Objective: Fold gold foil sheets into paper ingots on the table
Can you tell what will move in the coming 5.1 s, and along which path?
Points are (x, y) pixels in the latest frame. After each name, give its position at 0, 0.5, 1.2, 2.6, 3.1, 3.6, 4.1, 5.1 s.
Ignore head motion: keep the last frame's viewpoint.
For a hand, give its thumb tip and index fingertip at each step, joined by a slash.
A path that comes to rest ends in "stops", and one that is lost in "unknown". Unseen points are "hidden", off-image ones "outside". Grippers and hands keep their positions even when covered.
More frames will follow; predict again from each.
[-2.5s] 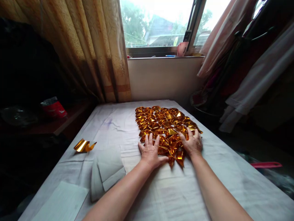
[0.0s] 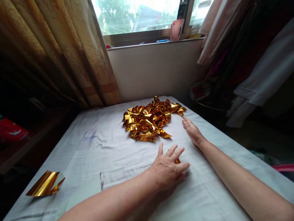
pile of gold foil ingots: (151, 120) (152, 115) stops
curled stack of white-backed foil sheets: (84, 193) (84, 193) (84, 193) (84, 193) outside outside outside hidden
white-backed gold foil sheet: hidden hidden hidden hidden (90, 207) (87, 209) (110, 197) (123, 192)
left hand: (186, 177)/(188, 163) (147, 137)/(149, 127) (140, 129)/(139, 116) (104, 162)/(106, 149) outside/(68, 197) outside/(64, 205) outside/(64, 204) outside/(36, 218)

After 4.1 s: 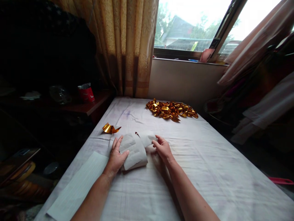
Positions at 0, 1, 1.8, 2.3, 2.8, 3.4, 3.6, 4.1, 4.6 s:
curled stack of white-backed foil sheets: (133, 152) (136, 158) (136, 158) (136, 158) (133, 154) (137, 138) (135, 135) (131, 146) (129, 144)
white-backed gold foil sheet: (147, 141) (153, 142) (147, 144) (133, 145) hidden hidden hidden hidden hidden
white-backed gold foil sheet: (130, 150) (112, 147) (106, 152) (106, 152) (106, 160) (120, 157) (127, 155) (126, 165) (126, 165)
left hand: (126, 150)/(122, 137) (114, 143)/(112, 136) (138, 147)/(132, 139) (127, 140)/(123, 133) (109, 147)/(108, 139) (130, 151)/(130, 144) (125, 142)/(126, 140) (127, 143)/(121, 132) (124, 143)/(119, 133)
right hand: (152, 140)/(151, 135) (160, 145)/(161, 136) (157, 143)/(155, 138) (147, 156)/(143, 154) (138, 147)/(144, 138) (142, 134)/(147, 123) (141, 134)/(146, 124) (136, 143)/(143, 134) (136, 141)/(140, 134)

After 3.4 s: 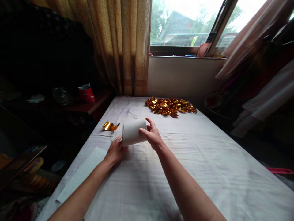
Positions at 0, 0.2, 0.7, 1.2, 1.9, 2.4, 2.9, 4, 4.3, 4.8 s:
curled stack of white-backed foil sheets: (134, 132) (132, 129) (130, 141) (128, 140) stops
white-backed gold foil sheet: hidden hidden hidden hidden (138, 139) (159, 145) (161, 148) (164, 153) (162, 152) (161, 152)
white-backed gold foil sheet: (119, 150) (126, 149) (126, 157) stops
left hand: (129, 146)/(129, 140) (124, 138)/(125, 135) (126, 138)/(120, 128) (123, 138)/(119, 130) (121, 138)/(118, 129) (119, 137)/(116, 129) (154, 156)/(163, 148) (156, 151)/(157, 143) (155, 149)/(156, 144) (156, 149)/(155, 147)
right hand: (139, 129)/(144, 118) (138, 128)/(143, 120) (135, 138)/(142, 130) (135, 136)/(139, 130) (145, 133)/(145, 136) (167, 139)/(168, 135) (168, 144)/(167, 136) (172, 152)/(171, 154) (171, 151)/(170, 148) (168, 149)/(166, 144)

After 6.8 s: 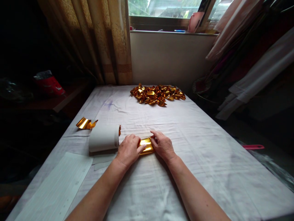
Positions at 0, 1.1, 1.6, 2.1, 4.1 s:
left hand: (143, 144)/(140, 144) (144, 152)/(141, 144) (145, 154)/(141, 145) (145, 154)/(141, 146) (102, 129)/(96, 124)
right hand: (153, 138)/(150, 132) (147, 151)/(150, 145) (155, 149)/(153, 143) (154, 147)/(147, 138) (154, 165)/(148, 151)

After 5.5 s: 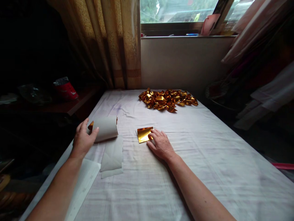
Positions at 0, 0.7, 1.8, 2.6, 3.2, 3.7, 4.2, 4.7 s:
curled stack of white-backed foil sheets: hidden (105, 129) (105, 129) (106, 129) (108, 127) (109, 129) (109, 131) (112, 137)
white-backed gold foil sheet: (145, 134) (145, 135) (147, 140) (144, 146) stops
white-backed gold foil sheet: (112, 157) (115, 155) (122, 150) (131, 130) (132, 127) (128, 128) (123, 143) hidden
right hand: (148, 141)/(148, 138) (148, 141)/(147, 136) (144, 143)/(142, 145) (137, 129)/(135, 123) (137, 123)/(136, 119) (131, 127)/(129, 121) (124, 135)/(122, 129) (123, 127)/(124, 129)

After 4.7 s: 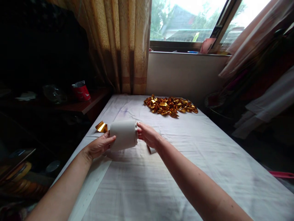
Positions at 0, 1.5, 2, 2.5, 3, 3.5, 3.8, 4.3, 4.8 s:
curled stack of white-backed foil sheets: (123, 134) (114, 129) (112, 128) (110, 127) stops
white-backed gold foil sheet: (153, 146) (153, 146) (153, 146) (154, 140) (155, 139) (154, 136) stops
left hand: (117, 137)/(119, 131) (112, 121)/(111, 118) unknown
right hand: (134, 126)/(134, 128) (119, 126)/(120, 123) (136, 125)/(134, 123) (161, 132)/(160, 130) (164, 137)/(162, 133) (166, 143)/(162, 135) (160, 137)/(159, 131) (162, 134)/(159, 129) (158, 131)/(159, 135)

